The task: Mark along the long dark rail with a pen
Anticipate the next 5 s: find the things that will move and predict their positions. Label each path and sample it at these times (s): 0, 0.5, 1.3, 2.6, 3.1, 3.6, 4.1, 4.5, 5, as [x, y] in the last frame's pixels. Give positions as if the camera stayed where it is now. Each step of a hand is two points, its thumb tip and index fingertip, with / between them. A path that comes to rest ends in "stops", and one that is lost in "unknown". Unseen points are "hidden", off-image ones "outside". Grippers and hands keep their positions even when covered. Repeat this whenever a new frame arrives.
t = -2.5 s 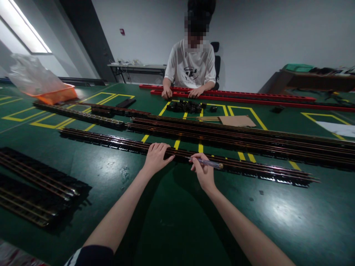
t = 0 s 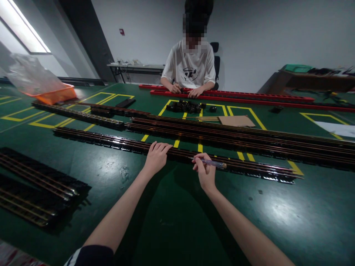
long dark rail with metal rods: [150, 149] [149, 149] [148, 149] [143, 148] [142, 148] [141, 148] stops
left hand: [163, 153]/[172, 146] [162, 152]/[171, 148] [173, 156]/[171, 148] [167, 152]/[172, 147] [165, 152]/[172, 147] [164, 153]/[172, 147] stops

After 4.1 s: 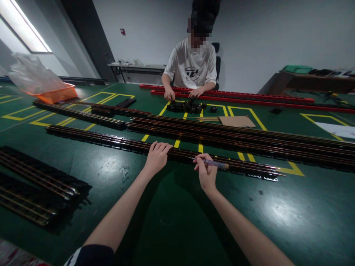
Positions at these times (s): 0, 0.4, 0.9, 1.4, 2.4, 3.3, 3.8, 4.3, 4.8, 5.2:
long dark rail with metal rods: [141, 148] [139, 147] [139, 147] [139, 147] [134, 146] [131, 145] stops
left hand: [164, 153]/[172, 147] [163, 152]/[172, 147] [162, 152]/[171, 148] [172, 156]/[172, 148] [168, 153]/[172, 147] [166, 152]/[173, 147] [164, 153]/[172, 147] [163, 153]/[173, 148] [170, 157]/[173, 148] [174, 156]/[172, 149]

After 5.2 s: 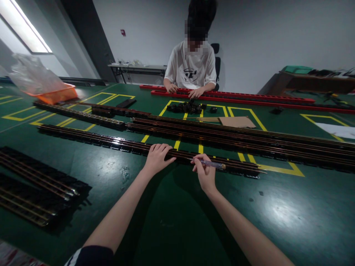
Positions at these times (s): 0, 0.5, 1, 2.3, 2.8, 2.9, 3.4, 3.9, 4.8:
long dark rail with metal rods: [129, 146] [127, 145] [122, 144] [118, 144] [116, 144] [116, 143] [116, 143] [116, 144] [110, 142]
left hand: [174, 157]/[172, 150] [171, 155]/[173, 148] [167, 153]/[173, 148] [164, 153]/[172, 148] [162, 153]/[173, 148] [163, 154]/[173, 148] [173, 157]/[173, 149] [172, 155]/[173, 149] [165, 154]/[173, 148]

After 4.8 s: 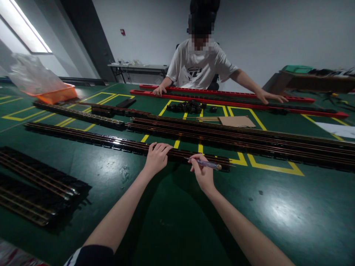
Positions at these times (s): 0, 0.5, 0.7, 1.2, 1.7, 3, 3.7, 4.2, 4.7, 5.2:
long dark rail with metal rods: [109, 142] [108, 141] [108, 141] [108, 141] [107, 142] [107, 141] [106, 141] [101, 140] stops
left hand: [164, 153]/[173, 148] [163, 153]/[172, 148] [163, 153]/[172, 148] [163, 153]/[172, 148] [163, 153]/[172, 148] [174, 156]/[172, 148] [171, 155]/[173, 148] [166, 153]/[173, 148] stops

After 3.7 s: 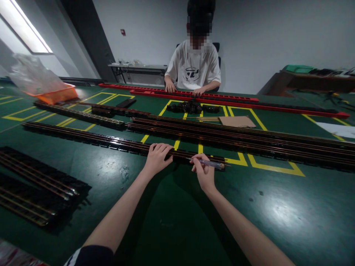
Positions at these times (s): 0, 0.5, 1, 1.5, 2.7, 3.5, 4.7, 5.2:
long dark rail with metal rods: [106, 141] [101, 140] [101, 140] [100, 140] [100, 140] [99, 140] [94, 138] [93, 138]

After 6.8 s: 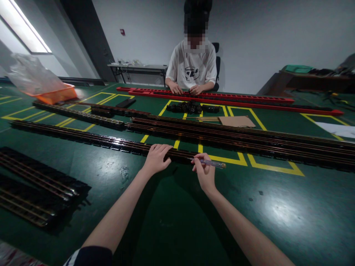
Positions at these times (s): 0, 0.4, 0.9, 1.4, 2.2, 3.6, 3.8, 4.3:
translucent purple pen: [209, 163] [209, 163] [215, 162] [219, 163] [222, 164] [222, 165] [209, 167] [187, 164]
right hand: [194, 158]/[194, 159] [195, 157]/[195, 159] [200, 158]/[199, 160] [205, 159]/[203, 161] [208, 159]/[206, 162] [211, 155]/[209, 156] [205, 155]/[200, 154] [185, 160]/[184, 159]

